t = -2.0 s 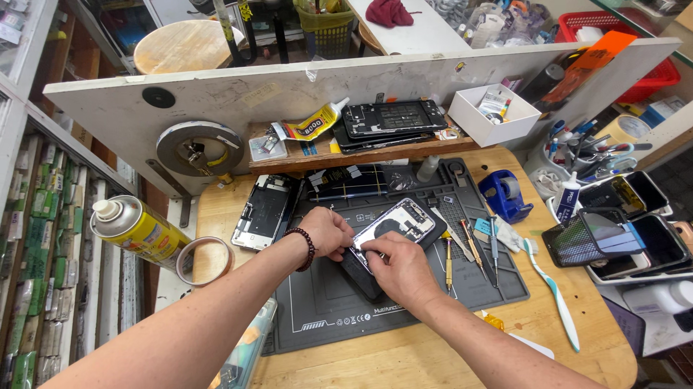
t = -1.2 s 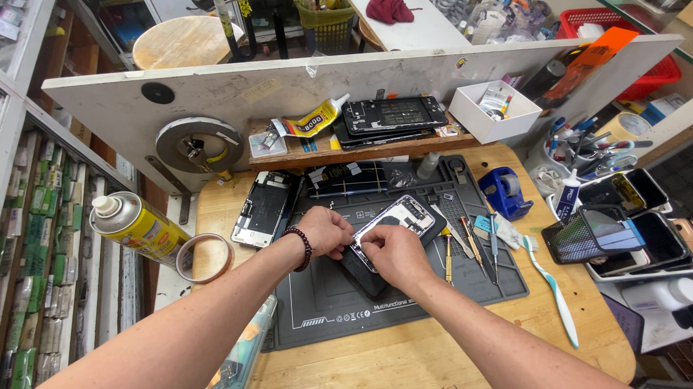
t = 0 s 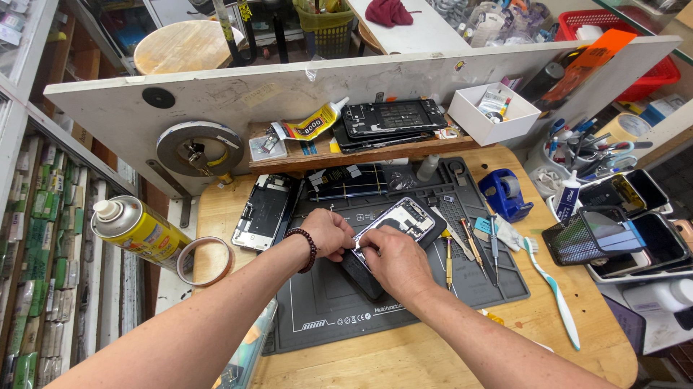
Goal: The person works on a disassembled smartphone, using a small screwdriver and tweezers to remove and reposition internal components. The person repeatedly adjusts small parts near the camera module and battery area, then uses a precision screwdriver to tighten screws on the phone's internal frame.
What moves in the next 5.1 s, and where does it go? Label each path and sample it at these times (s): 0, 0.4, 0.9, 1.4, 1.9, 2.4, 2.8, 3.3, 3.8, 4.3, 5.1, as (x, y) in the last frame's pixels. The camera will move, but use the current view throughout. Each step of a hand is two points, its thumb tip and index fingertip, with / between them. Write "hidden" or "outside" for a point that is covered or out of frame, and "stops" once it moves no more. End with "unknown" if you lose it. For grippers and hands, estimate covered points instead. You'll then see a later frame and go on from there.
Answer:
small metal phone component: (356, 244) (357, 245) (358, 240) (360, 235) stops
left hand: (355, 245)/(351, 240) (356, 244)/(352, 241) (356, 245)/(352, 240) (349, 235)/(353, 234) (353, 229)/(353, 232) (353, 231)/(352, 235) (348, 227)/(352, 235) (351, 232)/(355, 229) stops
right hand: (366, 251)/(364, 245) (363, 251)/(360, 245) (359, 251)/(357, 248) (360, 247)/(365, 246) (366, 229)/(361, 230) (361, 235)/(357, 226) stops

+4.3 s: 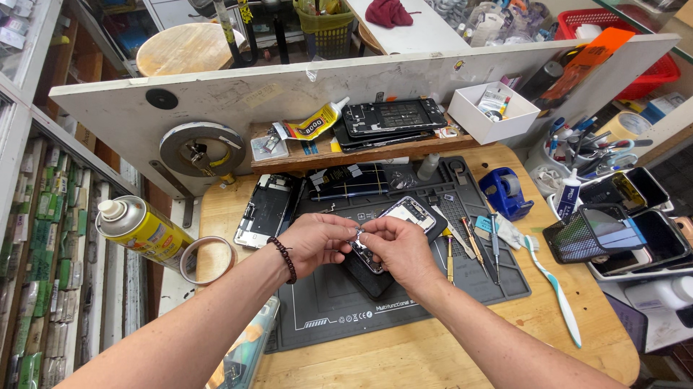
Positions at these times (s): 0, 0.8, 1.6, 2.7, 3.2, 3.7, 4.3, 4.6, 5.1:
small metal phone component: (360, 230) (359, 230) (356, 233) (361, 237) (375, 232) (362, 247) (359, 249) stops
left hand: (352, 231)/(357, 229) (354, 234)/(356, 232) (355, 236)/(356, 241) (353, 232)/(355, 242) (346, 227)/(347, 233) (344, 235)/(344, 241) stops
right hand: (360, 236)/(359, 234) (362, 235)/(359, 229) (364, 239)/(357, 233) (365, 239)/(362, 237) (377, 236)/(376, 232) (369, 252)/(367, 244) (368, 258)/(365, 250) stops

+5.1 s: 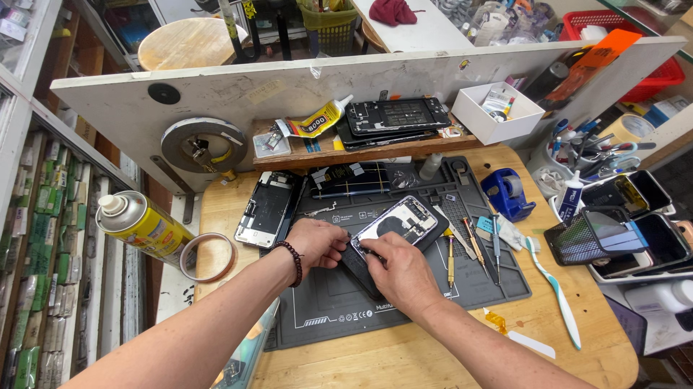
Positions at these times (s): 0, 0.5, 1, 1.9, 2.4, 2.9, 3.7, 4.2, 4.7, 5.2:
left hand: (345, 235)/(345, 241) (346, 236)/(346, 242) (346, 237)/(345, 240) (352, 232)/(349, 235) (358, 232)/(357, 238) (350, 228)/(348, 230) (353, 238)/(351, 240) (359, 241)/(356, 239) (355, 238)/(355, 236) (356, 252)/(353, 245)
right hand: (368, 257)/(363, 244) (366, 258)/(358, 249) (367, 260)/(362, 249) (368, 256)/(363, 249) (365, 240)/(362, 237) (370, 245)/(372, 236) (371, 248)/(375, 239) (369, 251)/(374, 239) stops

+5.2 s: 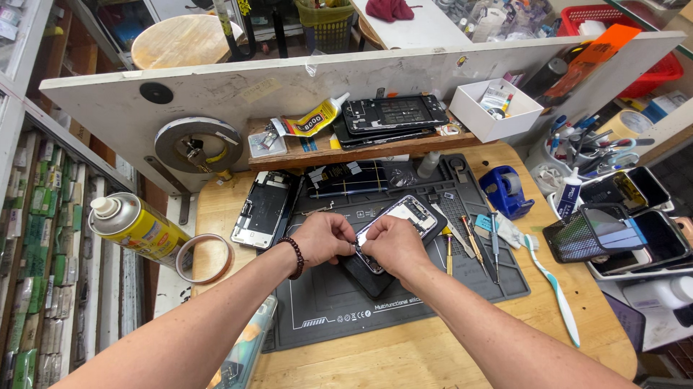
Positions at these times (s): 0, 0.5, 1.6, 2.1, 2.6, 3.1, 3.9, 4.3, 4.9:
left hand: (354, 251)/(351, 244) (351, 247)/(353, 243) (349, 244)/(347, 234) (353, 243)/(353, 234) (353, 243)/(350, 230) (346, 238)/(349, 234) (350, 237)/(350, 234) stops

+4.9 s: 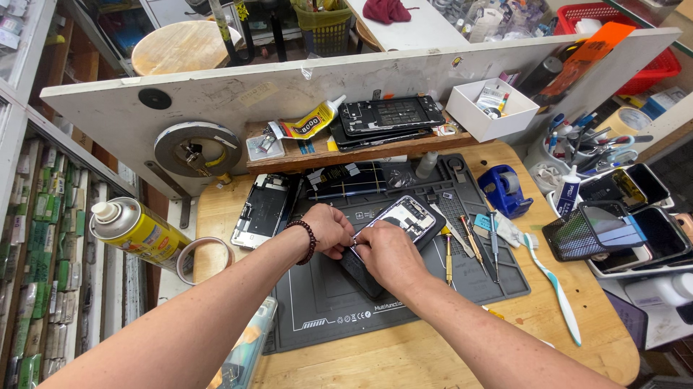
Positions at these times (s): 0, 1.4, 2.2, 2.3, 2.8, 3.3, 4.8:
left hand: (353, 242)/(352, 239) (347, 244)/(347, 237) (347, 244)/(346, 232) (347, 244)/(348, 233) (345, 240)/(348, 232) (339, 235)/(339, 226) (346, 248)/(345, 239)

